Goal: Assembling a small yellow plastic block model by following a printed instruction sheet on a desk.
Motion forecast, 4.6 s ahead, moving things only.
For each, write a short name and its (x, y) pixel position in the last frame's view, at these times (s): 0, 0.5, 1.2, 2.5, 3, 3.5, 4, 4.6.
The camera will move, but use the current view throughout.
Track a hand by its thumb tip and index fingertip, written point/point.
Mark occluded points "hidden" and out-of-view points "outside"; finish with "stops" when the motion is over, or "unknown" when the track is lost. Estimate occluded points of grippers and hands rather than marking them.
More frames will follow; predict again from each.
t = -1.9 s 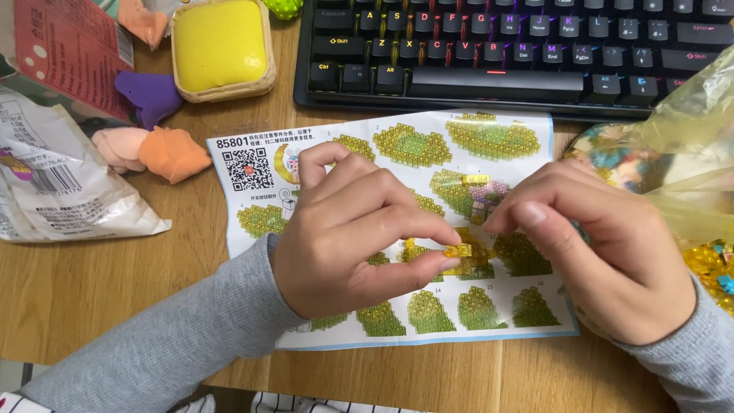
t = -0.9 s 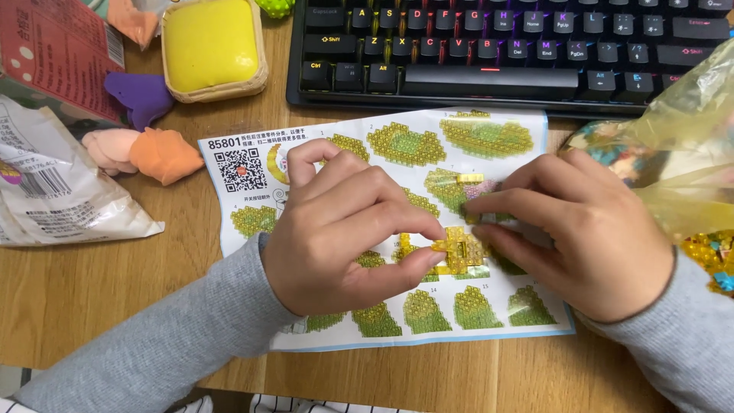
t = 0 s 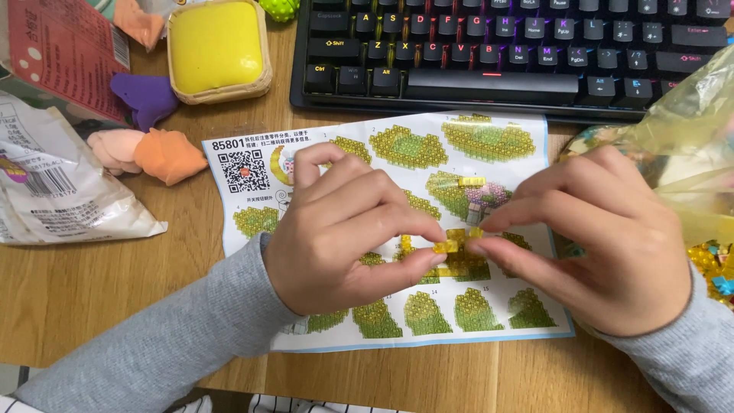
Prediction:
tiny yellow square brick: (474, 233) (479, 218) hidden hidden hidden hidden hidden hidden
left hand: (443, 242)/(436, 239) (440, 240)/(428, 238) (440, 243)/(421, 244) (421, 231)/(425, 240) (419, 234)/(423, 240) (442, 244)/(431, 242) (444, 249)/(438, 249) (443, 246)/(435, 243)
right hand: (475, 243)/(491, 223) (477, 231)/(498, 212) (478, 226)/(485, 209) (481, 228)/(481, 206) (485, 228)/(477, 206) (470, 273)/(457, 246) (466, 274)/(450, 243) (465, 274)/(452, 249)

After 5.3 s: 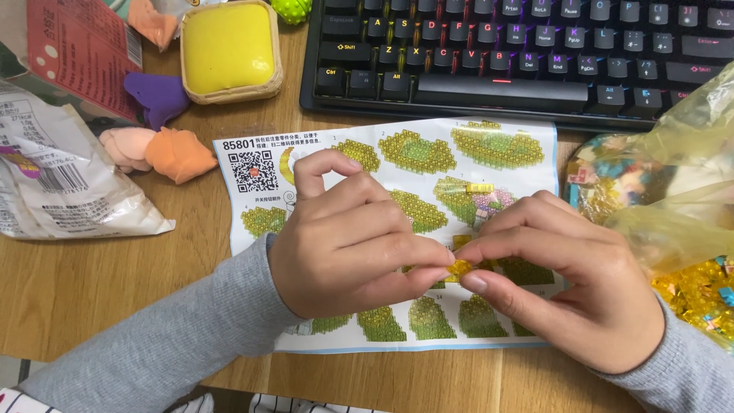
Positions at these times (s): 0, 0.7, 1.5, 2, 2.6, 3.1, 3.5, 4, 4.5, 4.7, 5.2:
translucent yellow oblong brick: (460, 267) (458, 267) (458, 269) (458, 268) (528, 201) (486, 225) (527, 199) (518, 246) (516, 246) (516, 246) hidden
left hand: (446, 261)/(439, 259) (447, 261)/(439, 255) (447, 262)/(443, 253) (450, 264)/(441, 255) (445, 239)/(446, 239) (442, 232)/(440, 241) (440, 233)/(440, 239) (420, 217)/(414, 220) (431, 222)/(425, 219) (404, 235)/(401, 229) (343, 297)/(342, 299)
right hand: (470, 281)/(458, 258) (468, 282)/(457, 254) (470, 284)/(455, 255) (467, 289)/(455, 255) (533, 215)/(530, 197) (492, 239)/(488, 215) (532, 213)/(531, 185) (535, 252)/(527, 226) (528, 249)/(526, 226) (528, 246)/(530, 222) (516, 228)/(489, 199)

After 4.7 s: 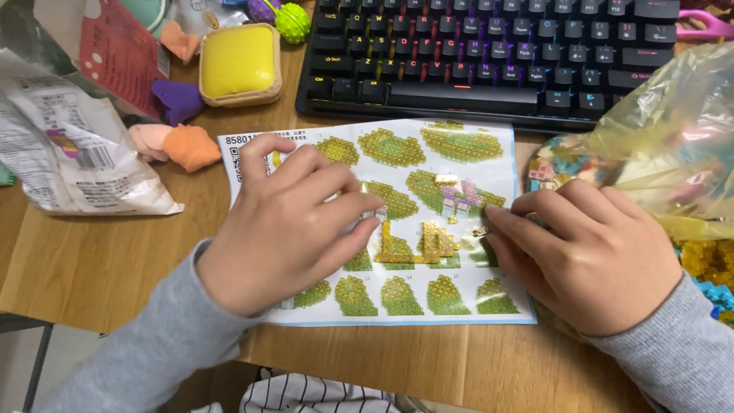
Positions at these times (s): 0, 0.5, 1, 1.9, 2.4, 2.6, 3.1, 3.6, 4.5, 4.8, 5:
yellowish plastic bag of bricks: (663, 184) (663, 184) (663, 184) (663, 184) (726, 250) (711, 262) (688, 277) (697, 288) (690, 279) (697, 281) (689, 274)
left hand: (375, 215)/(372, 210) (321, 269)/(320, 269) (314, 265)/(316, 265) (424, 346)/(421, 346) (587, 389)/(607, 323) (567, 371)/(592, 333) (576, 338)/(564, 345) (590, 351)/(530, 342) (595, 359)/(540, 353) (629, 396)/(600, 387) outside
right hand: (490, 233)/(492, 212) (479, 217)/(455, 191) (456, 227)/(451, 205) (567, 350)/(567, 325) outside outside/(674, 406) outside/(684, 400) outside (714, 406)/(721, 394) outside outside

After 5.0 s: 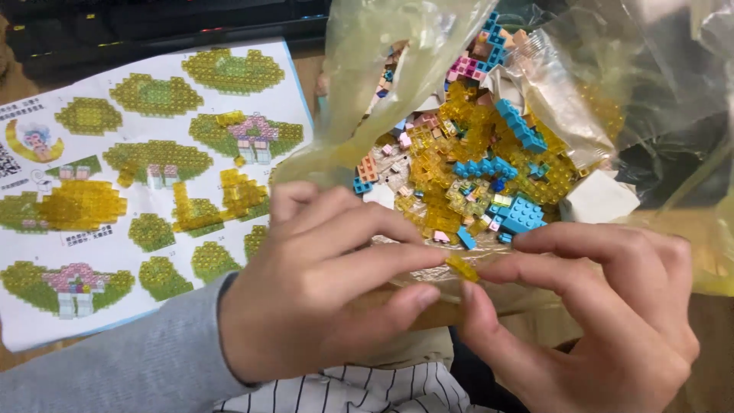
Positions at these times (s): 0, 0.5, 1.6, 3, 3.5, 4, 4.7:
yellowish plastic bag of bricks: (487, 143) (487, 143) (487, 143) (407, 94) (445, 81) (472, 82) (456, 58)
translucent yellow flat plate: (461, 267) (447, 284) hidden hidden hidden hidden hidden
left hand: (434, 288)/(438, 258) (421, 287)/(439, 303) (331, 175)/(294, 48) (301, 146)/(328, 180) (335, 196)/(342, 162) (325, 163)/(328, 140) (359, 198)/(361, 167)
right hand: (469, 259)/(489, 261) (442, 286)/(475, 287) (464, 260)/(476, 243) (412, 163)/(413, 149) (392, 139)/(400, 135) (391, 150)/(392, 136) (412, 213)/(408, 196)

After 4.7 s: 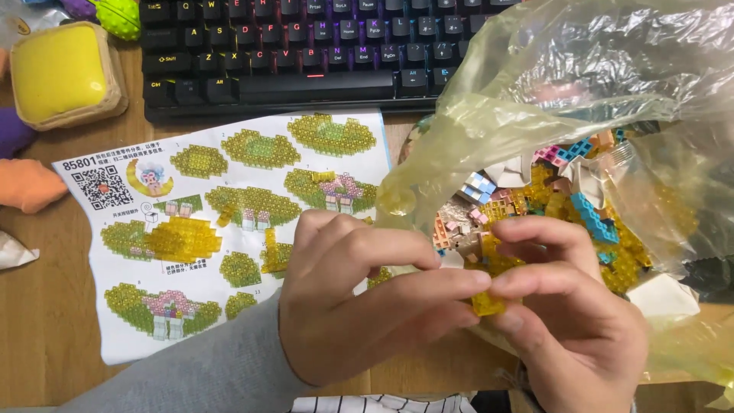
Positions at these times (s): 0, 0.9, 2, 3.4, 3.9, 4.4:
yellowish plastic bag of bricks: (562, 184) (562, 184) (558, 172) (538, 161) (518, 148) (509, 148)
chunk of translucent yellow bricks: (493, 275) (501, 244) hidden hidden hidden hidden
left hand: (469, 301)/(478, 280) (462, 265)/(444, 225) (386, 228)/(385, 179) (385, 217)/(406, 174) (373, 210)/(372, 173) (368, 211)/(378, 159)
right hand: (502, 306)/(496, 287) (514, 250)/(524, 234) (465, 199)/(502, 199) (462, 91)/(451, 91) unknown

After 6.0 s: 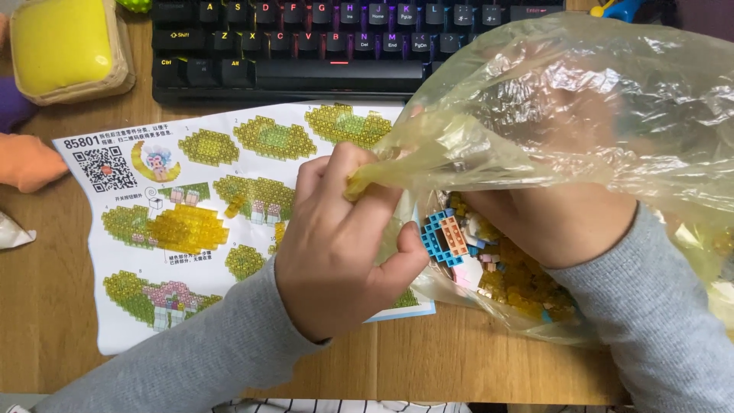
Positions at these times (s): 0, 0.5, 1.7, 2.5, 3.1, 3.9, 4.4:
yellowish plastic bag of bricks: (564, 174) (565, 184) (538, 215) (529, 251) stops
small translucent yellow brick: hidden hidden hidden (219, 322) (208, 310) (232, 337) (242, 351)
left hand: (395, 225)/(402, 188) (412, 228)/(414, 190) (419, 299)/(448, 276) (222, 335)/(220, 317) (210, 324)/(214, 302) (230, 347)/(238, 325) (235, 355)/(252, 331)
right hand: (426, 101)/(454, 56) (451, 219)/(476, 193) (436, 277)/(455, 278) (357, 299)/(349, 266) (401, 260)/(375, 214) (306, 331)/(308, 330) (296, 334)/(297, 318)

